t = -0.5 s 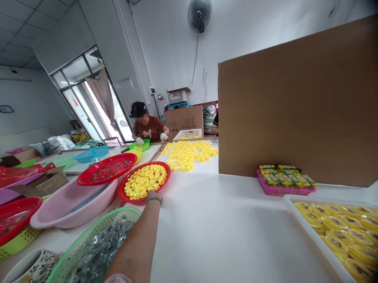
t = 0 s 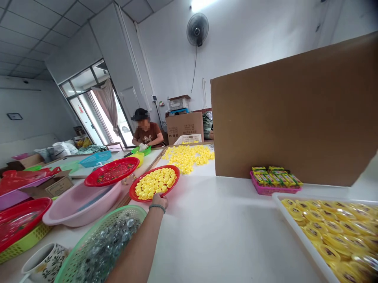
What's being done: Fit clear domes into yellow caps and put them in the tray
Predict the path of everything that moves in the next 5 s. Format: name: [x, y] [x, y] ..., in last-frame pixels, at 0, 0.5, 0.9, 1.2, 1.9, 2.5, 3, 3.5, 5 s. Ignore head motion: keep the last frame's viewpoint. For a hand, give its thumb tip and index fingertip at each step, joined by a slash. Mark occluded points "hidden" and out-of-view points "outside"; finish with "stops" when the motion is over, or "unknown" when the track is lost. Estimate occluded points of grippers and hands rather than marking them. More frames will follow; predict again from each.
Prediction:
red plate of yellow caps: [155, 183] [193, 205] [202, 217] [201, 212] stops
left hand: [161, 186]/[163, 187] [188, 241]/[182, 241] [189, 257]/[186, 253] [175, 261]/[174, 253] outside outside outside outside outside

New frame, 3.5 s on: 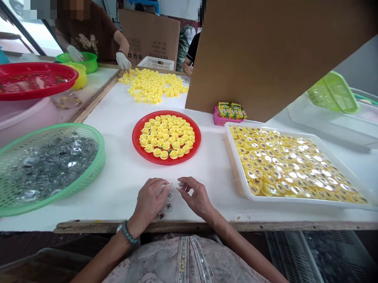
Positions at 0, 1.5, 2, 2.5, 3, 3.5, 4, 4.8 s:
clear dome: [181, 186] [187, 188] [190, 186] [199, 185] [200, 188] [192, 184] [188, 185] [194, 186]
yellow cap: hidden hidden hidden hidden [188, 185] [187, 184] [187, 186] [196, 187]
left hand: [171, 188]/[171, 184] [189, 184]/[188, 188] [179, 173]/[178, 171] [168, 153]/[169, 150] [190, 189]/[197, 177] [186, 186]/[188, 184] [184, 182]/[190, 183] unknown
right hand: [180, 189]/[178, 181] [186, 191]/[185, 179] [188, 191]/[186, 182] [196, 190]/[196, 180] [201, 194]/[197, 184] [192, 188]/[188, 182] [190, 187]/[188, 185] [197, 192]/[199, 188]

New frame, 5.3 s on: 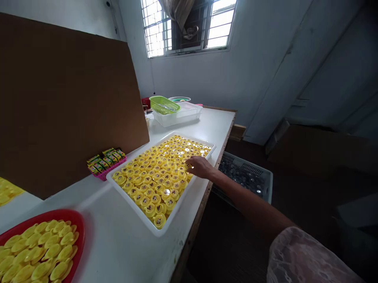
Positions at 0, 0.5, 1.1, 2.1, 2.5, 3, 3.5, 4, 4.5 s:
right hand: [187, 171]/[185, 167] [183, 175]/[181, 168] outside outside outside outside outside outside outside

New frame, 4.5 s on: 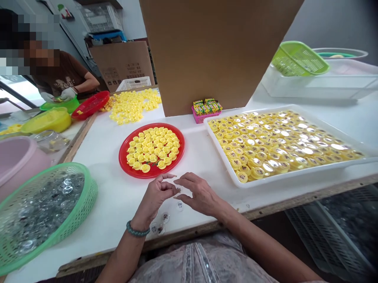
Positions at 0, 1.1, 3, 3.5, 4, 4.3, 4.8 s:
clear dome: [177, 190] [185, 184] hidden hidden hidden hidden hidden
yellow cap: [161, 164] [159, 164] [183, 191] [304, 138] [301, 147] hidden hidden
clear dome: [180, 206] [180, 206] [180, 206] [180, 206] [180, 206] [180, 206] [178, 197]
left hand: [179, 189]/[175, 176] [162, 166]/[161, 162] unknown
right hand: [178, 195]/[174, 187] [184, 189]/[181, 179] [184, 191]/[185, 191] [289, 143]/[284, 142] [294, 148]/[294, 148] [210, 188]/[206, 188] [185, 208]/[185, 210]

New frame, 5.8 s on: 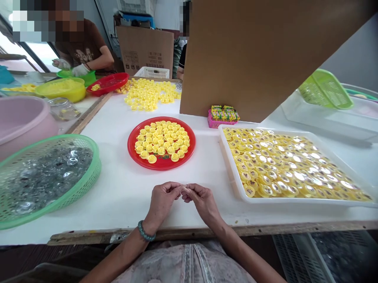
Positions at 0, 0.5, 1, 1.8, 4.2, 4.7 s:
clear dome: [183, 189] [181, 186] [187, 183] [191, 189] hidden hidden
yellow cap: [152, 159] [152, 159] [155, 159] [176, 180] [309, 158] [303, 165]
left hand: [184, 186]/[184, 187] [182, 182]/[181, 186] [164, 163]/[163, 158] [177, 181]/[178, 174] unknown
right hand: [186, 189]/[182, 190] [180, 190]/[178, 180] [185, 185]/[183, 177] [190, 192]/[188, 183] [309, 160]/[304, 158] [309, 171]/[306, 171]

